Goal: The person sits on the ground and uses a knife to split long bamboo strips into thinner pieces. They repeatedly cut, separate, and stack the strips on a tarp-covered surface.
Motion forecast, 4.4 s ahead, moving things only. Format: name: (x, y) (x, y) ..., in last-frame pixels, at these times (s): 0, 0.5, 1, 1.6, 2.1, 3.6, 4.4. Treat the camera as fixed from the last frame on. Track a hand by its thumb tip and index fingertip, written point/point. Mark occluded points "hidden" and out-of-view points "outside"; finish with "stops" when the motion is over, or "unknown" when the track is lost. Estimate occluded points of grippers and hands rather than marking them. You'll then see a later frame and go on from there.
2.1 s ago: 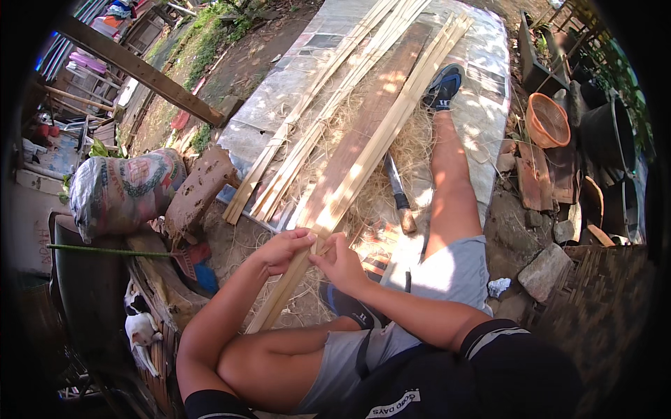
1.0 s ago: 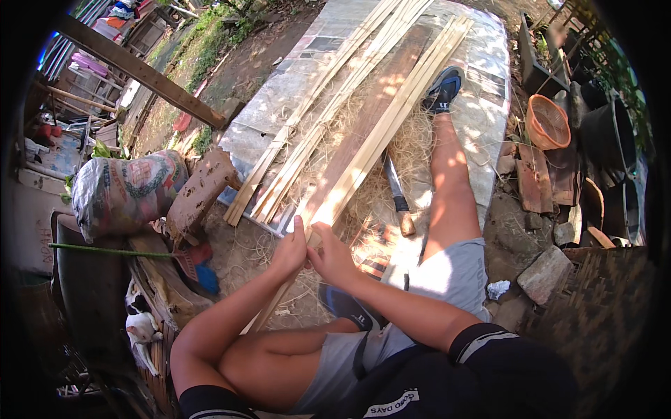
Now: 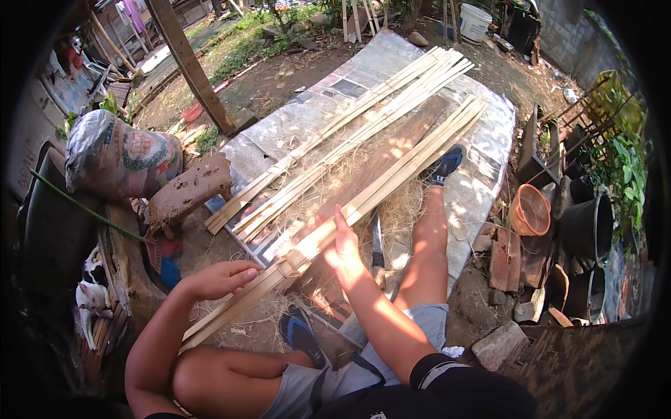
tied bundle of bamboo strips: (351, 213) (344, 160) (306, 87) (265, 117) (225, 122) (268, 120) (268, 120)
left hand: (255, 273)/(255, 269) (219, 333)/(207, 325) (231, 249)/(221, 249) (192, 208)/(184, 203) (176, 196)/(161, 193) (253, 405)/(232, 377) (244, 391)/(233, 379)
right hand: (337, 210)/(337, 210) (313, 168)/(317, 158) (337, 174)/(352, 155) (368, 260)/(373, 249) (370, 266)/(375, 257) (370, 274)/(371, 269) (372, 277)/(372, 269)

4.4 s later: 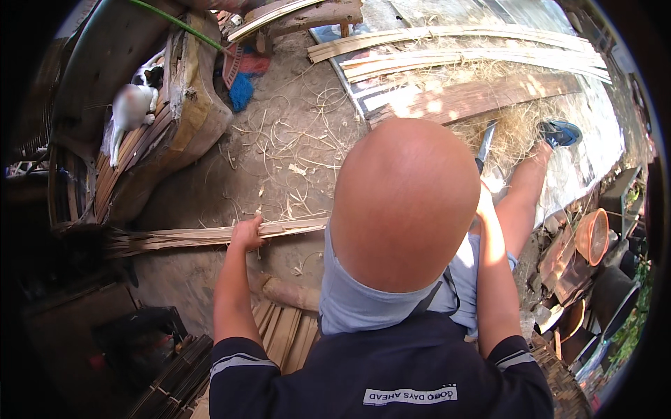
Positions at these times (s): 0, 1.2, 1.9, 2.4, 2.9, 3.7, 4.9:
loose bundle of wide bamboo strips: (275, 229) (491, 91) (508, 113) (514, 119) (495, 102) (490, 105) (488, 111)
left hand: (265, 242)/(260, 224) (329, 157)/(327, 105) (371, 179)/(372, 121) (367, 180)/(365, 136) (357, 175)/(354, 137) (366, 182)/(361, 143) (341, 180)/(333, 153)
right hand: (460, 181)/(462, 175) (518, 73)/(500, 70) (484, 100)/(470, 82) (479, 106)/(465, 93) (476, 103)/(457, 93) (484, 100)/(459, 83) (485, 95)/(461, 75)

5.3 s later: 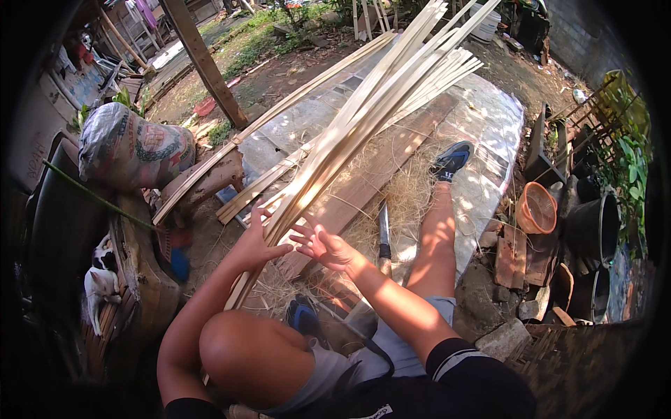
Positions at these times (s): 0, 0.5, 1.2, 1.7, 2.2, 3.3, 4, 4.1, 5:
loose bundle of wide bamboo strips: (330, 162) (338, 195) (360, 177) (368, 189) (378, 185) (343, 205) (321, 221) (324, 215) (307, 171)
left hand: (291, 254)/(273, 216) (273, 301)/(253, 259) (274, 313)/(257, 280) (256, 306)/(243, 272) (269, 302)/(257, 266) (287, 284)/(279, 247) (226, 319)/(217, 298) (228, 309)/(213, 287) (276, 280)/(249, 266)
right hand: (316, 228)/(300, 216) (347, 168)/(342, 169) (365, 173)/(346, 160) (357, 185)/(357, 180) (369, 178)/(368, 175) (328, 202)/(322, 205) (339, 197)/(320, 184) (339, 189)/(327, 176) (350, 115)/(311, 93)

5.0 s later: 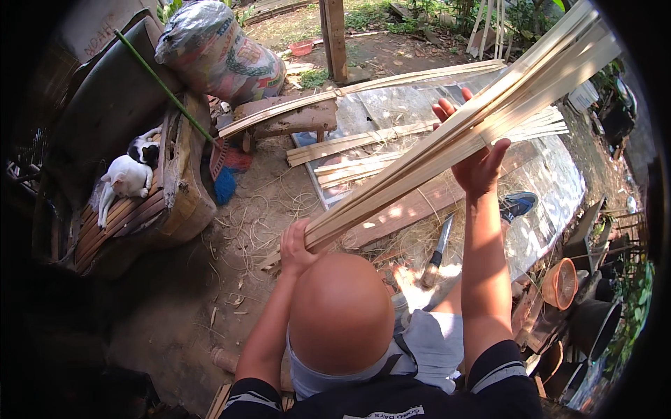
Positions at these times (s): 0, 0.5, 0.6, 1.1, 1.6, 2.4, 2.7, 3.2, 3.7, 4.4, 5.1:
loose bundle of wide bamboo strips: (430, 157) (460, 134) (463, 132) (474, 122) (498, 128) (424, 205) (410, 197) (377, 200) (349, 208) (352, 224) (359, 235)
left hand: (331, 244)/(310, 219) (319, 242)/(305, 222) (323, 239)/(313, 221) (328, 240)/(322, 225) (318, 230)/(314, 215) (279, 262)/(274, 245) (284, 253)/(272, 232) (179, 220)/(191, 199) (188, 267)/(200, 230) (172, 274)/(182, 243) (147, 265)/(154, 266)
right hand: (513, 136)/(468, 93) (491, 100)/(492, 83) (498, 91)/(500, 77) (526, 135)/(470, 84) (509, 108)/(508, 99) (457, 205)/(434, 197) (440, 175)/(433, 178) (438, 188)/(435, 199) (340, 231)/(335, 196) (350, 236)/(343, 214) (356, 248)/(345, 228)

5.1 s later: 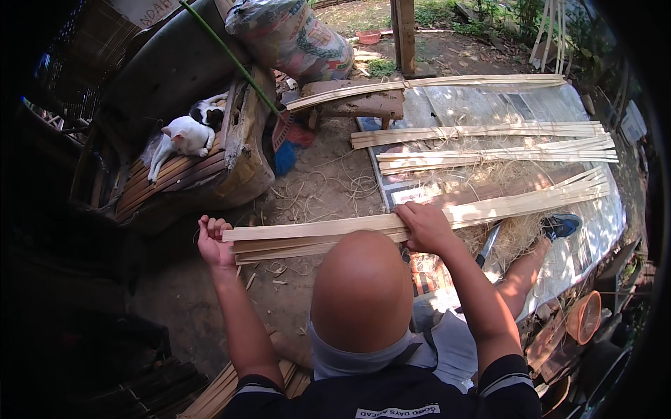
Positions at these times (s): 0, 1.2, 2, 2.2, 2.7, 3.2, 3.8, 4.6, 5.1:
loose bundle of wide bamboo strips: (414, 222) (456, 212) (488, 191) (492, 198) (472, 208) (471, 200) (482, 179) (491, 199) (473, 198)
left hand: (197, 220)/(205, 222) (238, 210)/(249, 211) (222, 211)/(229, 210) (226, 213)/(231, 209) (223, 197)/(231, 196) (202, 190)/(215, 185) (406, 196)/(423, 146) (401, 214)/(403, 190) (407, 211)/(408, 187)
right hand: (408, 236)/(401, 214) (410, 229)/(425, 191) (522, 171)/(514, 173) (525, 181)/(514, 179) (510, 194)/(520, 206) (436, 204)/(435, 186) (411, 185)/(416, 171) (533, 280)/(533, 283) (576, 262)/(576, 260)

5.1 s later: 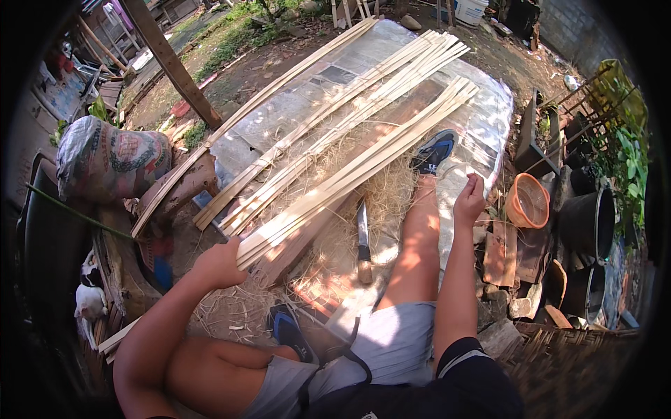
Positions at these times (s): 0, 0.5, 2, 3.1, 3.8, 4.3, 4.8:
loose bundle of wide bamboo strips: (299, 215) (294, 218) (309, 218) (316, 216) (307, 224) (302, 225) (296, 229)
left hand: (242, 274)/(233, 251) (248, 267)/(242, 239) (273, 250)/(272, 248) (283, 262)/(282, 243) (282, 258)/(280, 244) (276, 243)/(278, 235) (267, 241)/(271, 236)
right hand: (466, 180)/(465, 177) (280, 220)/(276, 220) (275, 255)/(274, 268) (298, 260)/(300, 257) (297, 261)/(300, 258) (272, 281)/(279, 280) (268, 264)/(277, 267)

